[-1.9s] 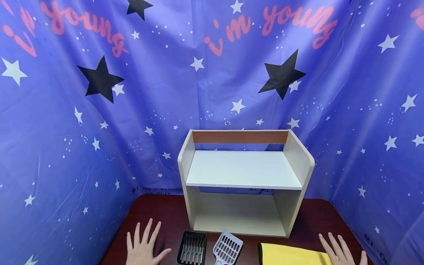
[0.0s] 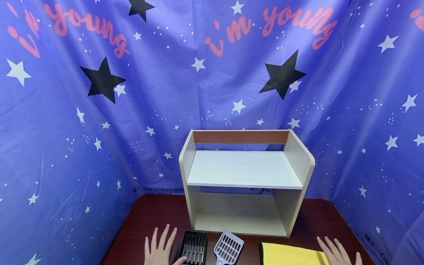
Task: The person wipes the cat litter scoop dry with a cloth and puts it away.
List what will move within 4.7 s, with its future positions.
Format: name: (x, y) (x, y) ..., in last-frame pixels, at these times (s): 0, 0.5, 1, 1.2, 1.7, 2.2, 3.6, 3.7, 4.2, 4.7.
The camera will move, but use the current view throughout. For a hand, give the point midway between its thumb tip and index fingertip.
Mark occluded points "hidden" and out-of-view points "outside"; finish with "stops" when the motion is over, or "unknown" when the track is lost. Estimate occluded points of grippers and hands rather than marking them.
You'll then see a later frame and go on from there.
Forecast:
yellow cloth: (295, 255) (295, 255) (295, 255) (295, 255) (295, 255) (295, 255) (297, 259) (295, 259) (281, 255) (278, 252)
left hand: (184, 244) (189, 247) (194, 251) (197, 252) (201, 255) (205, 258) outside outside outside outside
right hand: (319, 254) (315, 255) (312, 256) (312, 257) (311, 255) (312, 256) (310, 260) (308, 259) (299, 256) (294, 252)

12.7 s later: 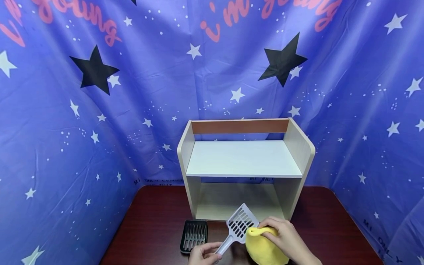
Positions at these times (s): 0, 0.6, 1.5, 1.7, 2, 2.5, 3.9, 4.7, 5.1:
light gray litter scoop: (239, 227) (239, 232) (240, 235) (240, 235) (240, 236) (241, 234) (238, 230) stops
yellow cloth: (264, 247) (257, 244) (258, 244) (258, 244) (259, 243) (263, 238) (253, 234) (258, 234) (260, 233)
right hand: (263, 233) (255, 227) (256, 225) (257, 224) (260, 224) (265, 220) (254, 219) (260, 218) (263, 217)

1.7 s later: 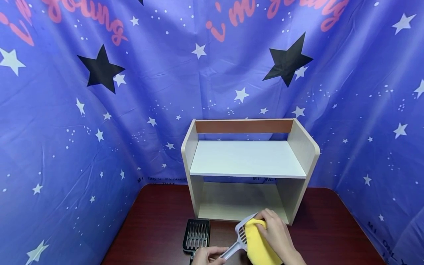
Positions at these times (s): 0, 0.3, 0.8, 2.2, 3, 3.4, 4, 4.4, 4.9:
light gray litter scoop: (242, 235) (243, 236) (243, 234) (241, 229) (242, 230) (241, 230) (235, 226) (239, 235) (242, 237)
yellow cloth: (260, 244) (262, 243) (265, 238) (256, 234) (261, 234) (263, 233) (266, 228) (267, 221) (256, 222)
left hand: (231, 258) (230, 258) (229, 256) (228, 248) (227, 247) (226, 247) (217, 245) stops
right hand: (260, 224) (263, 224) (268, 220) (257, 219) (263, 218) (266, 217) (271, 212) (272, 209) (258, 216)

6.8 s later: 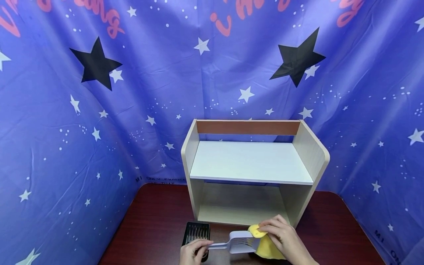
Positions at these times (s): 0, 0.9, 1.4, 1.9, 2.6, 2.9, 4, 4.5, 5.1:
yellow cloth: (266, 244) (261, 245) (266, 245) (255, 240) (260, 246) (262, 246) (265, 248) (266, 249) (268, 251)
right hand: (266, 233) (258, 236) (266, 232) (252, 231) (254, 237) (257, 236) (259, 233) (262, 236) (264, 239)

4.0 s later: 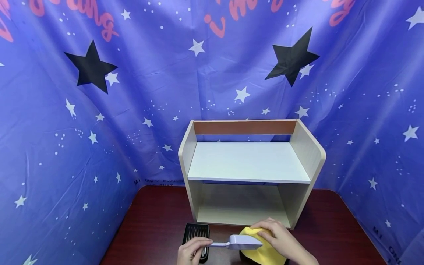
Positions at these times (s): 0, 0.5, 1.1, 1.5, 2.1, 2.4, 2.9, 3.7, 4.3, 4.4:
light gray litter scoop: (240, 243) (238, 243) (237, 242) (233, 242) (231, 237) (231, 235) (230, 231) (231, 222) (236, 225) (236, 225)
yellow cloth: (264, 248) (265, 249) (267, 250) (267, 250) (265, 249) (265, 250) (261, 252) (255, 252) (250, 253) (249, 253)
left hand: (210, 245) (209, 245) (207, 245) (205, 245) (203, 242) (203, 240) (202, 237) (204, 235) (212, 240) (212, 240)
right hand: (257, 233) (260, 236) (263, 238) (265, 239) (265, 236) (265, 237) (263, 240) (258, 244) stops

